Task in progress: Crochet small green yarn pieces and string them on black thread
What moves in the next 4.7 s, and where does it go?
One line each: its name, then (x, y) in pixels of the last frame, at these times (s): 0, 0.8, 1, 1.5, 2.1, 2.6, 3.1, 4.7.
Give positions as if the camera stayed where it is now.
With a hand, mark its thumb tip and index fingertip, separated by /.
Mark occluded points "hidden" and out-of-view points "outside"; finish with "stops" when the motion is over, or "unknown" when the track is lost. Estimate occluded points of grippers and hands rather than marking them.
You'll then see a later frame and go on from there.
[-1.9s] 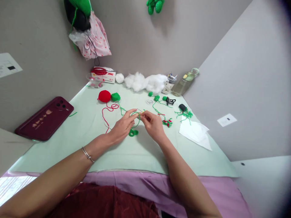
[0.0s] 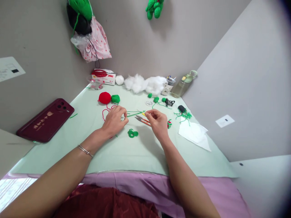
orange thread snips: (143, 121) (143, 121) (143, 121) (140, 119) (127, 103) (126, 110) (137, 130) (137, 130)
metal yarn needle: hidden hidden (120, 108) (120, 105) (101, 85) (108, 95) hidden hidden
green yarn strand: (134, 113) (134, 111) (127, 113) (122, 111) (110, 91) (111, 110) (132, 123) (150, 121)
left hand: (126, 118)/(127, 118) (127, 110)/(125, 110) (122, 109)/(126, 105) (123, 101)/(126, 102) (107, 79)/(110, 77) (117, 87)/(119, 88) (144, 116)/(146, 118) (144, 127)/(141, 133)
right hand: (146, 113)/(145, 116) (146, 114)/(145, 117) (144, 114)/(144, 117) (145, 120)/(143, 118) (126, 105)/(127, 105) (125, 113)/(126, 109) (138, 116)/(134, 114) (167, 101)/(167, 105)

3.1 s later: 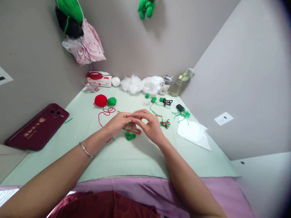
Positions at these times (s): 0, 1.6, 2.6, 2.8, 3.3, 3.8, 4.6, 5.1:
curled green crochet piece: (130, 136) (132, 136) (142, 114) stops
small green crochet strip: (162, 124) hidden (164, 123) (158, 116) (136, 122) (136, 120) (134, 122) (134, 124)
green yarn strand: (127, 126) (146, 123) (155, 123) (157, 125) (147, 134) (145, 132) (149, 131) (149, 131)
left hand: (140, 118)/(142, 120) (139, 130)/(137, 136) (144, 125)/(144, 123) (140, 125)/(142, 122) (135, 125)/(136, 122) (136, 123)/(134, 122) (136, 123)/(135, 122) (136, 125)/(136, 124)
right hand: (133, 119)/(129, 116) (162, 101)/(162, 105) (165, 121)/(165, 122) (160, 114)/(160, 116) (139, 117)/(140, 124) (135, 121)/(135, 121) (145, 114)/(139, 109) (144, 117)/(140, 120)

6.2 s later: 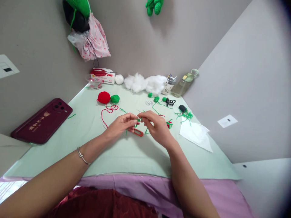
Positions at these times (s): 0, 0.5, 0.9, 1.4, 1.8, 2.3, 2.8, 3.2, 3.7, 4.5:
small green crochet strip: (138, 121) (135, 126) (138, 122) (135, 120) (135, 119) (136, 119) stops
metal yarn needle: (140, 119) (141, 120) (142, 121) (177, 111) (209, 101) hidden hidden hidden hidden hidden
green yarn strand: (147, 130) (146, 128) (145, 125) (158, 119) (161, 118) (140, 127) (139, 128) (139, 129) (139, 127) (137, 127)
left hand: (139, 121)/(139, 122) (138, 122)/(138, 124) (139, 122)/(137, 123) (137, 120)/(134, 120) (136, 119)/(135, 118) (136, 119)/(133, 119) (136, 122)/(137, 121) (137, 126)/(138, 121) (136, 123)/(136, 122) (137, 124)/(141, 121)
right hand: (144, 119)/(137, 118) (136, 122)/(135, 123) (150, 113)/(149, 117) (193, 103)/(191, 109) (206, 102)/(200, 110) (138, 120)/(137, 120) (139, 121)/(139, 122) (137, 122)/(140, 123) (140, 123)/(137, 120) (139, 124)/(137, 119)

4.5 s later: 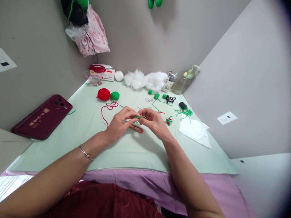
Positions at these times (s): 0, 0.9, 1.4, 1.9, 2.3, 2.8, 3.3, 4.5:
metal yarn needle: hidden hidden hidden (143, 114) (143, 114) (140, 117) hidden (149, 113)
green yarn strand: (137, 123) (137, 122) (142, 120) (144, 120) (144, 120) (143, 122) (139, 123) (147, 121)
left hand: (137, 120)/(141, 117) (137, 115)/(136, 115) (137, 115)/(138, 112) (138, 117)/(138, 116) (138, 118)/(138, 117) (139, 120)/(140, 119) (138, 116)/(137, 117) (139, 121)/(140, 119)
right hand: (139, 120)/(138, 115) (137, 117)/(139, 115) (148, 111)/(145, 102) (148, 112)/(143, 113) (147, 112)/(143, 114) (145, 115)/(141, 117) (139, 118)/(135, 117) (152, 112)/(151, 114)

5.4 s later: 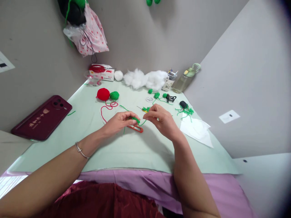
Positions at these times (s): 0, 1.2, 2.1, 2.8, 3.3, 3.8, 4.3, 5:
small green crochet strip: (136, 120) (137, 122) (136, 123) (139, 123) (140, 124) (140, 125) (140, 123) (139, 126)
metal yarn needle: (143, 119) (136, 118) hidden (147, 118) (145, 122) (143, 123) (142, 121) (140, 122)
green yarn strand: (143, 123) (139, 125) (151, 111) (146, 123) (145, 125) (143, 126) (142, 125) (141, 128)
left hand: (138, 121)/(140, 120) (138, 120)/(136, 120) (138, 124)/(134, 124) (140, 123)/(142, 123) (139, 124)/(141, 123) (140, 124)/(142, 124) (139, 121)/(139, 122) (140, 125)/(138, 124)
right hand: (147, 117)/(143, 120) (138, 117)/(136, 120) (180, 96)/(179, 100) (150, 117)/(147, 118) (148, 120)/(146, 122) (146, 121)/(144, 124) (143, 120)/(143, 121) (139, 119)/(137, 124)

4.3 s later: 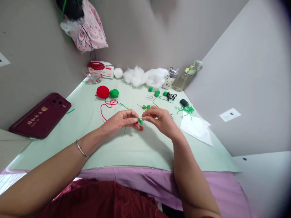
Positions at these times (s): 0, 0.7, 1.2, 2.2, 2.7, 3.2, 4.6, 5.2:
small green crochet strip: (140, 121) (139, 124) (138, 126) (139, 127) (141, 125) (141, 124) (140, 123) (138, 126)
green yarn strand: (142, 123) (141, 126) (134, 135) (155, 113) (159, 114) (149, 127) (145, 128) (143, 121)
left hand: (139, 119)/(139, 120) (140, 123)/(138, 122) (139, 125)/(135, 125) (140, 127)/(137, 128) (141, 126)/(141, 124) (142, 126)/(141, 123) (141, 122)/(138, 120) (136, 127)/(135, 124)
right hand: (143, 118)/(143, 119) (139, 117)/(137, 122) (154, 103)/(148, 109) (186, 91)/(185, 97) (180, 93)/(179, 96) (150, 120)/(147, 121) (142, 120)/(138, 121) (155, 108)/(153, 112)

